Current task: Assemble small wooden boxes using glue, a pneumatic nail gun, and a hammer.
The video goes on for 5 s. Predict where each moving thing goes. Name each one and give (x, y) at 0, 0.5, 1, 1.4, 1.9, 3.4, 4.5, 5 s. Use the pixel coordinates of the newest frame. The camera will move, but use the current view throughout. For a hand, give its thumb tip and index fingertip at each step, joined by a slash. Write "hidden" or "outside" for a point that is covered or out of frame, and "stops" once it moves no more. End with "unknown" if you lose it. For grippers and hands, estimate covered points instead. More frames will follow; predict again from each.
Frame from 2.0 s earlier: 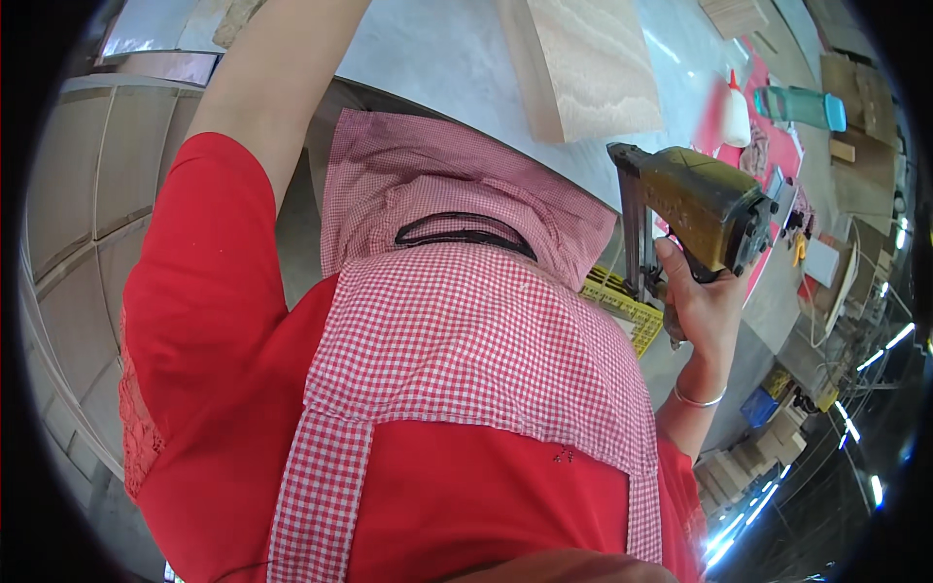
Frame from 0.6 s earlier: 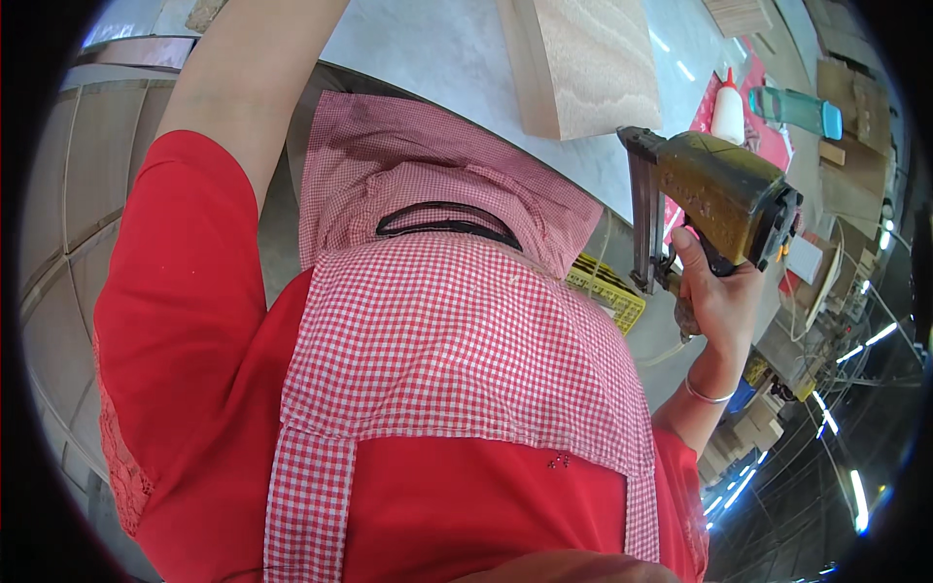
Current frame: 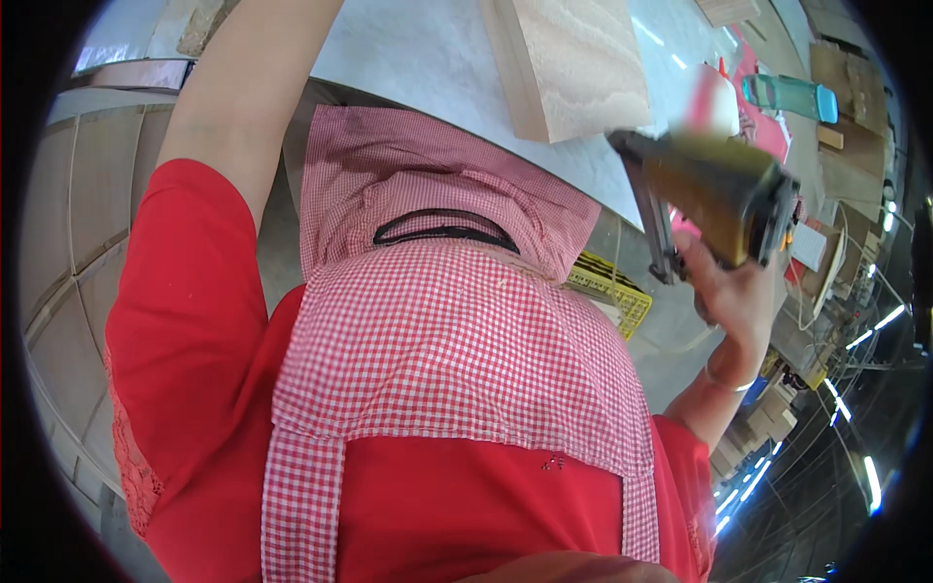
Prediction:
open wooden box: (571, 66) (539, 48) (535, 38) (578, 46) (601, 63) (609, 65) (537, 44) (538, 36)
pneumatic nail gun: (710, 197) (686, 261) (717, 287) (799, 270) (810, 268) (739, 230) (296, 237) (319, 197)
left hand: outside outside outside (425, 47)/(380, 42) (481, 79)/(503, 12) (533, 100)/(541, 26) (485, 121)/outside (488, 114)/(486, 1)
right hand: (680, 237)/(704, 210) (586, 252)/(597, 241) (593, 238)/(604, 220) (713, 214)/(711, 223) (729, 214)/(730, 219) (688, 206)/(695, 205) (587, 209)/(611, 187) (592, 210)/(617, 188)

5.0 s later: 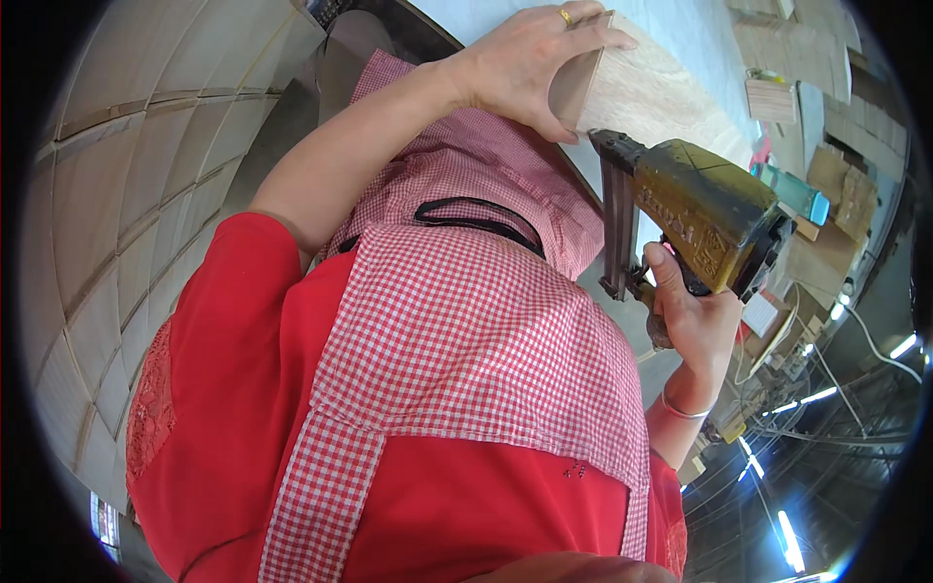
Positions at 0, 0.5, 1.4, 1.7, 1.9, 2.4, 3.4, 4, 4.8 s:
open wooden box: (649, 90) (617, 79) (659, 85) (865, 193) (815, 148) (814, 132) (815, 128) (816, 115) (758, 115)
pneumatic nail gun: (700, 216) (715, 135) (799, 257) (736, 241) (712, 251) (702, 254) stops
wooden-handled hammer: (699, 308) (699, 308) (699, 308) (699, 308) (699, 308) (701, 291) (879, 205) (861, 230) (847, 296)
left hand: (571, 132)/(622, 40) (568, 135)/(601, 13) (546, 83)/outside unknown
right hand: (651, 250)/(668, 237) (680, 178)/(694, 167) (747, 239)/(744, 245) (692, 242)/(717, 242) (672, 235)/(703, 235) (681, 296)/(680, 303) (838, 258)/(872, 243) (814, 240)/(817, 228) (803, 268)/(804, 238)

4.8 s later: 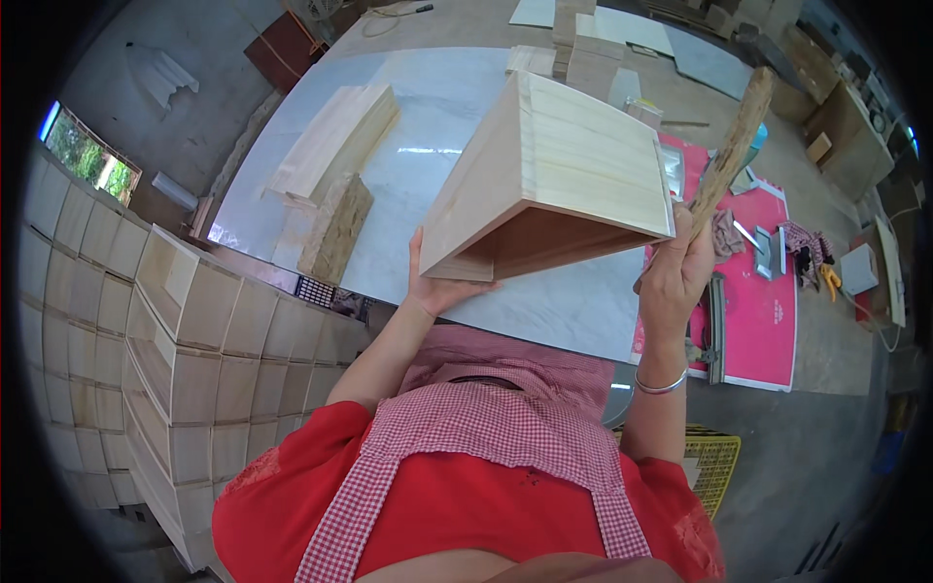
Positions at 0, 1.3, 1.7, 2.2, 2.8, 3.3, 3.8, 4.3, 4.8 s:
open wooden box: (547, 182) (520, 145) (532, 139) (532, 145) (532, 154) (521, 162) (500, 177) (492, 120) (491, 137)
wooden-handled hammer: (730, 153) (579, 287) (503, 243) (491, 255) (509, 245) (508, 241) (639, 301) (763, 326) (749, 346)
left hand: (417, 227)/(477, 222) outside outside/(467, 11) (529, 6)/(474, 23) (558, 21)/(503, 18) (564, 43)/(513, 26) (500, 95)/(491, 32) (440, 64)/(449, 66) (436, 127)/(446, 92)
right hand: (679, 213)/(662, 193) (595, 340)/(603, 323) (542, 285)/(548, 241) (537, 294)/(533, 252) (548, 278)/(547, 236) (548, 282)/(548, 242) (630, 350)/(649, 323) (753, 345)/(769, 342) (577, 267)/(602, 219)

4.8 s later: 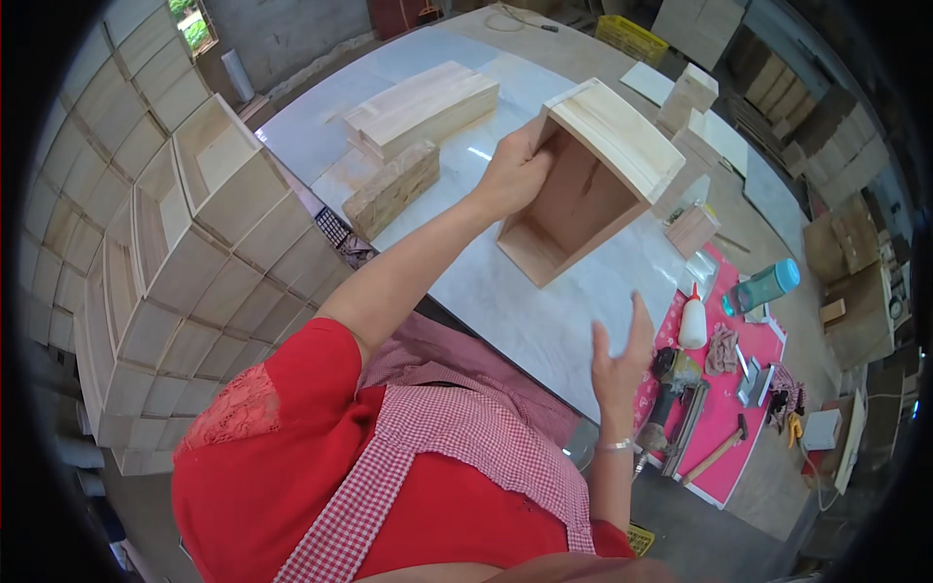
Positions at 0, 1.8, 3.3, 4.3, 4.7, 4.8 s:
open wooden box: (586, 182) hidden hidden (78, 460) stops
right hand: (599, 327)/(640, 296) (213, 230)/(189, 174) (338, 274)/(326, 247) (400, 291)/(397, 265) (401, 305)/(396, 286) (401, 308)/(395, 289)

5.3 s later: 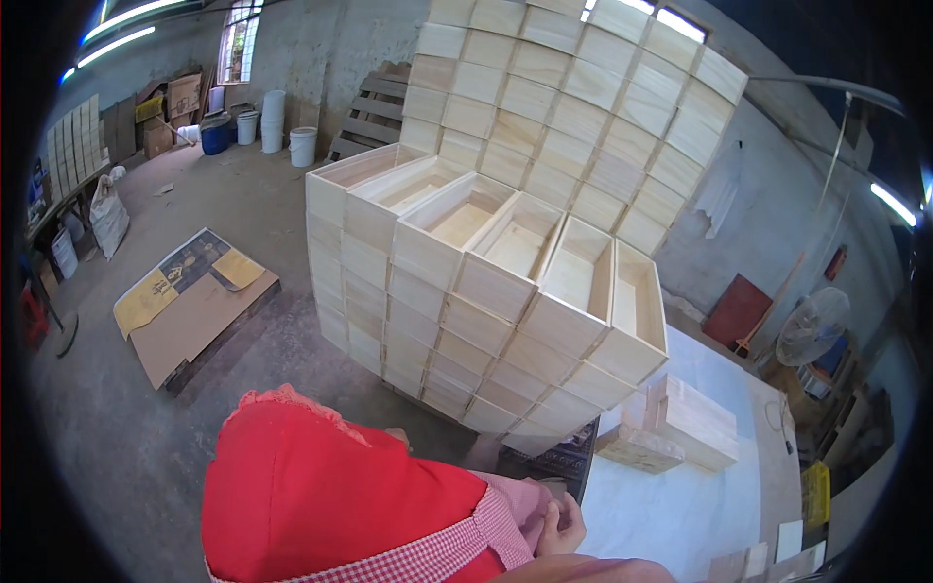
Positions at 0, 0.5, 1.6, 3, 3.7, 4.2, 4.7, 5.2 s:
small square wooden panel: hidden hidden outside outside outside outside (614, 582) (612, 581)
long wooden plank: hidden hidden (717, 439) (690, 463) (636, 490) (640, 506) (653, 520) (652, 520)
left hand: (415, 452)/(403, 453) (592, 520)/(573, 538) (599, 567)/(593, 574) (701, 447)/(693, 443) (603, 552)/(641, 546) (595, 571)/(641, 571) stops
right hand: (553, 506)/(563, 496) (574, 523)/(578, 524) outside outside outside (586, 582)/outside (588, 567)/outside (588, 570)/(628, 582)

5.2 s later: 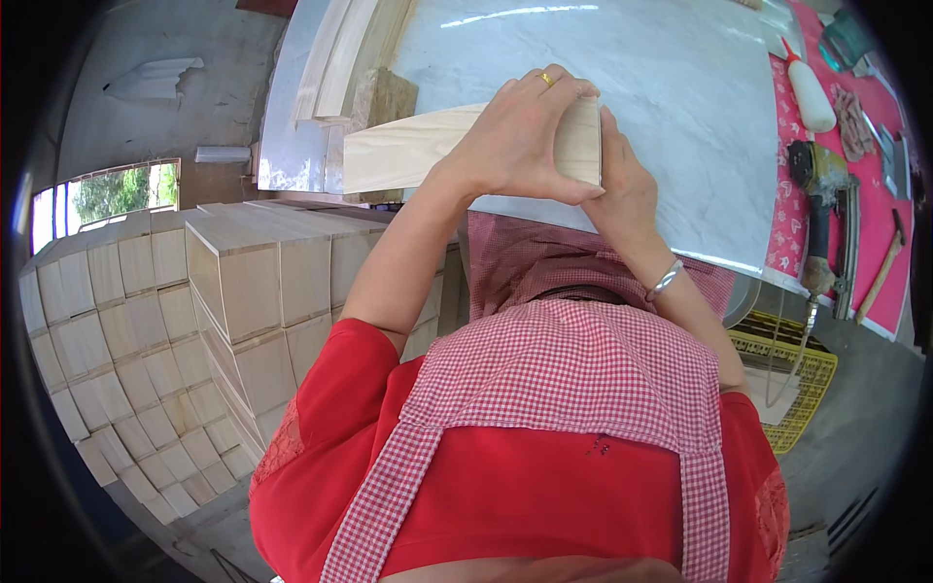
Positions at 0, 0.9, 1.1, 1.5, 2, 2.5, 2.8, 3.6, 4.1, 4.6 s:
pneumatic nail gun: (825, 208) (825, 208) (825, 208) (825, 208) (823, 189) (835, 169) (817, 141) (730, 146) (748, 134) (726, 62)
small square wooden panel: (601, 146) (596, 140) (594, 140) (601, 139) (601, 143) (621, 141) (627, 159) (610, 177) (602, 181) (626, 143)
long wooden plank: (464, 147) (468, 150) (469, 149) (474, 143) (452, 150) (460, 142) (463, 126) (484, 128) (481, 133) (473, 137)
left hand: (580, 184)/(590, 96) (580, 177)/(585, 92) (578, 179)/(584, 93) (581, 179)/(586, 93) (591, 182)/(589, 99) (610, 173)/(604, 87) (609, 171)/(604, 88) (619, 170)/(604, 100) (609, 168)/(599, 98) (614, 178)/(588, 96)
right hand: (585, 167)/(606, 108) (584, 230)/(605, 167) (580, 231)/(602, 171) (584, 243)/(609, 176) (821, 210)/(840, 213) (829, 210)/(847, 204) (815, 209)/(827, 199) (730, 212)/(734, 151) (740, 211)/(752, 150) (726, 129)/(732, 89)

